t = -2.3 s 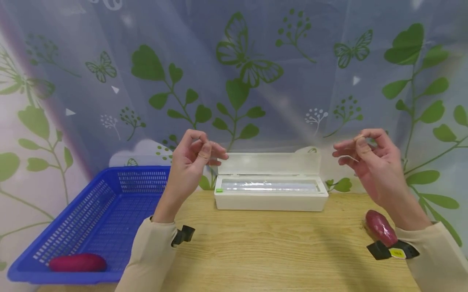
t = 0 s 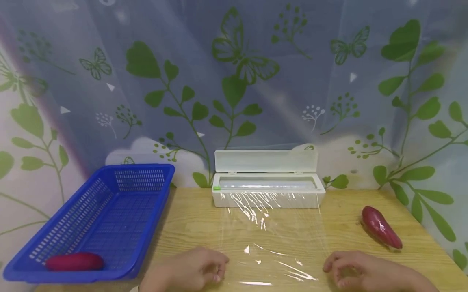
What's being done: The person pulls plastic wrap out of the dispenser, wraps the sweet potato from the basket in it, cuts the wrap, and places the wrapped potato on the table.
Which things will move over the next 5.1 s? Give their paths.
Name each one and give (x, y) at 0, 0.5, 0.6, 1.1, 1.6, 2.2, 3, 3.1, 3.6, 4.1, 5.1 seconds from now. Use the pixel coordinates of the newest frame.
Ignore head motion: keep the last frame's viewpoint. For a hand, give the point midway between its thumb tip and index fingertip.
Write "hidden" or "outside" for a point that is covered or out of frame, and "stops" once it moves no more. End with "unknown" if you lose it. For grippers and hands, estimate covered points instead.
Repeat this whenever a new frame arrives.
red sweet potato: (75, 262) (75, 262) (75, 262) (75, 262) (75, 262) (75, 262) (75, 262) (75, 262) (75, 262) (75, 262) (101, 247)
left hand: (220, 272) (220, 277) (221, 276) (219, 266) (220, 258) (206, 220) (158, 212) (152, 214) (136, 216) (115, 242) (107, 243)
right hand: (335, 275) (329, 283) (329, 281) (317, 257) stops

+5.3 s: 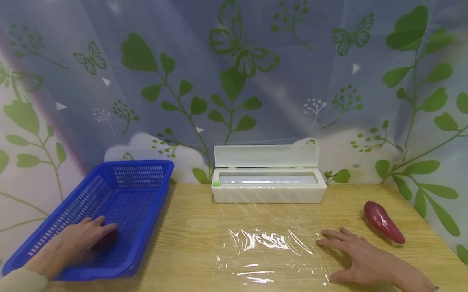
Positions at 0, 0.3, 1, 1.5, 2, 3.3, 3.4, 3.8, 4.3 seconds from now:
red sweet potato: (103, 240) (106, 221) (117, 194) (132, 188) (154, 192) (201, 201) (207, 202) (227, 210) (247, 221)
left hand: (112, 235) (116, 219) (131, 195) (148, 190) (166, 190) (210, 198) (215, 199) (235, 208) (253, 219)

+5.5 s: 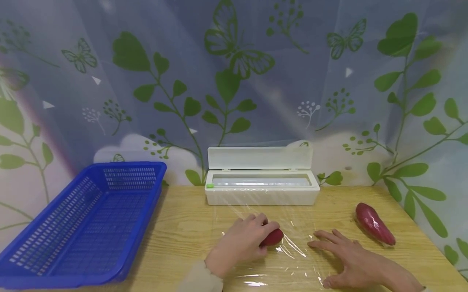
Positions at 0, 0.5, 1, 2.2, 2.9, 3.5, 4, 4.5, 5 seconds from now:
clear plastic wrap sheet: (287, 243) (287, 243) (287, 243) (287, 243) (265, 233) (266, 229) (266, 227) stops
red sweet potato: (268, 237) (265, 240) (264, 248) (262, 246) (262, 246) (262, 246) (262, 243) (262, 239) (261, 234)
left hand: (269, 232) (266, 234) (265, 240) (229, 264) (211, 273) (213, 248) (214, 230) (216, 223) (216, 230)

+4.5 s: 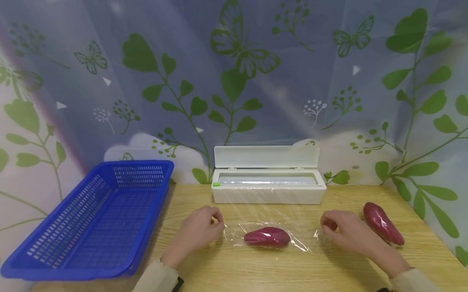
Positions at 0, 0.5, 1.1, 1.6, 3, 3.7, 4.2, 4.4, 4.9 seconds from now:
clear plastic wrap sheet: (271, 223) (271, 222) (272, 223) (270, 223) (269, 211) (247, 210) stops
red sweet potato: (268, 237) (267, 232) (267, 237) (267, 235) (267, 216) (260, 217) stops
left hand: (222, 221) (222, 228) (239, 224) (260, 232) (261, 211) (223, 181) stops
right hand: (319, 224) (314, 234) (307, 231) (279, 236) (273, 214) (273, 202) (261, 194) (252, 189) (227, 177)

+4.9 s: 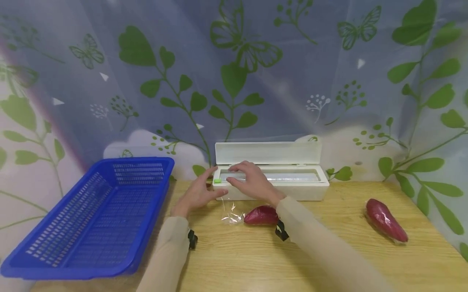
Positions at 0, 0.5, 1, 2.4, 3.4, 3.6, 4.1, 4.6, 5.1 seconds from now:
green slide cutter: (217, 181) (217, 181) (221, 181) (231, 182) (246, 182) (253, 182) (263, 182) stops
right hand: (228, 174) (221, 180) (225, 181) (236, 182) (250, 183) (257, 183) (266, 182) stops

